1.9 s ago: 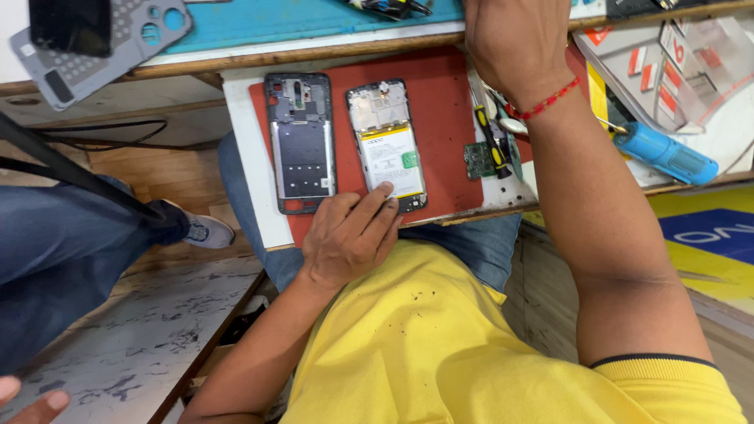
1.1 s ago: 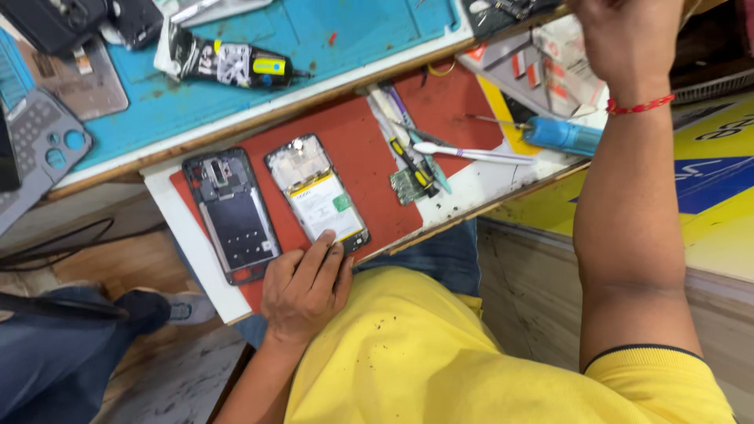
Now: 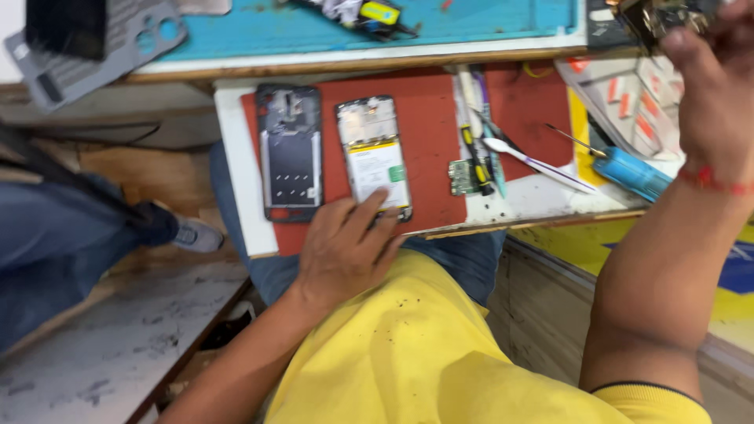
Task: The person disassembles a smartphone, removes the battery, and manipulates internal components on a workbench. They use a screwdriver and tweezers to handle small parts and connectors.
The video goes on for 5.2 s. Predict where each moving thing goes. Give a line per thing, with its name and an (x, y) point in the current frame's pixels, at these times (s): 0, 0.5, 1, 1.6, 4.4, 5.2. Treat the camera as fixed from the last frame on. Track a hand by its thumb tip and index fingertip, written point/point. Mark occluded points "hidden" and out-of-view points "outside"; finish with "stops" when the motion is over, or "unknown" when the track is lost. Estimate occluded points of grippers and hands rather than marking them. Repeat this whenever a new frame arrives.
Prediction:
phone motherboard: (666, 21) (390, 100) (374, 93) (360, 126) (367, 123) (367, 123)
right hand: (653, 53)/(672, 43) (423, 107)/(432, 91) (404, 92)/(408, 80) (390, 113)/(388, 103) (681, 26)/(689, 28) (433, 137)/(434, 126)

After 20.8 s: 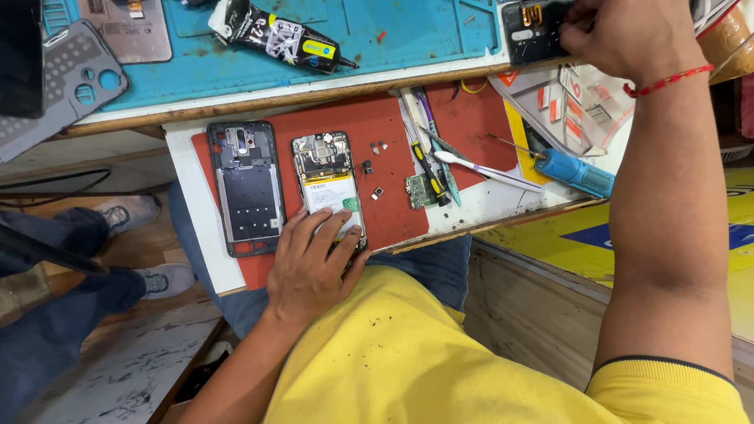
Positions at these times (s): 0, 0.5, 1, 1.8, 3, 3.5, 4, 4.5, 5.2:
tiny dark phone component: hidden hidden hidden (396, 161) (374, 175) stops
left hand: (367, 249)/(357, 225) (367, 250)/(356, 228) (367, 250)/(355, 229) (367, 247)/(358, 226) (384, 248)/(373, 225) (392, 257)/(382, 234) (345, 279)/(336, 252) (345, 274)/(335, 251) (114, 38)/(101, 9)
right hand: (580, 31)/(582, 21) (587, 2)/(588, 9) (578, 25)/(571, 22) (399, 167)/(399, 155) (564, 87)/(581, 121) (471, 174)/(500, 195) (395, 231)/(424, 249) (399, 220)/(426, 240) (392, 218)/(419, 239)

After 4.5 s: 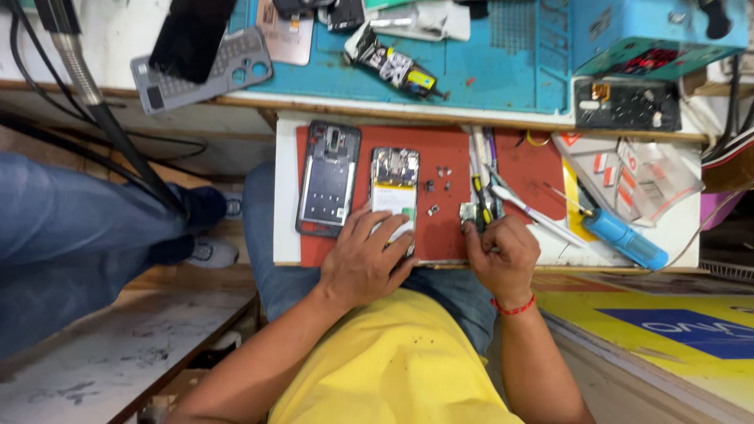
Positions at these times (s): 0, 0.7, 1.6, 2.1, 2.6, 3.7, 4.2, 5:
black phone case: outside outside outside hidden hidden hidden hidden (204, 15)
left hand: (412, 262)/(409, 239) (293, 29)/(293, 7) outside unknown
right hand: (468, 227)/(490, 249) (462, 224)/(485, 247) (462, 232)/(484, 252) (467, 229)/(491, 252) (467, 219)/(491, 241) (499, 233)/(514, 262) (545, 222)/(559, 253) outside

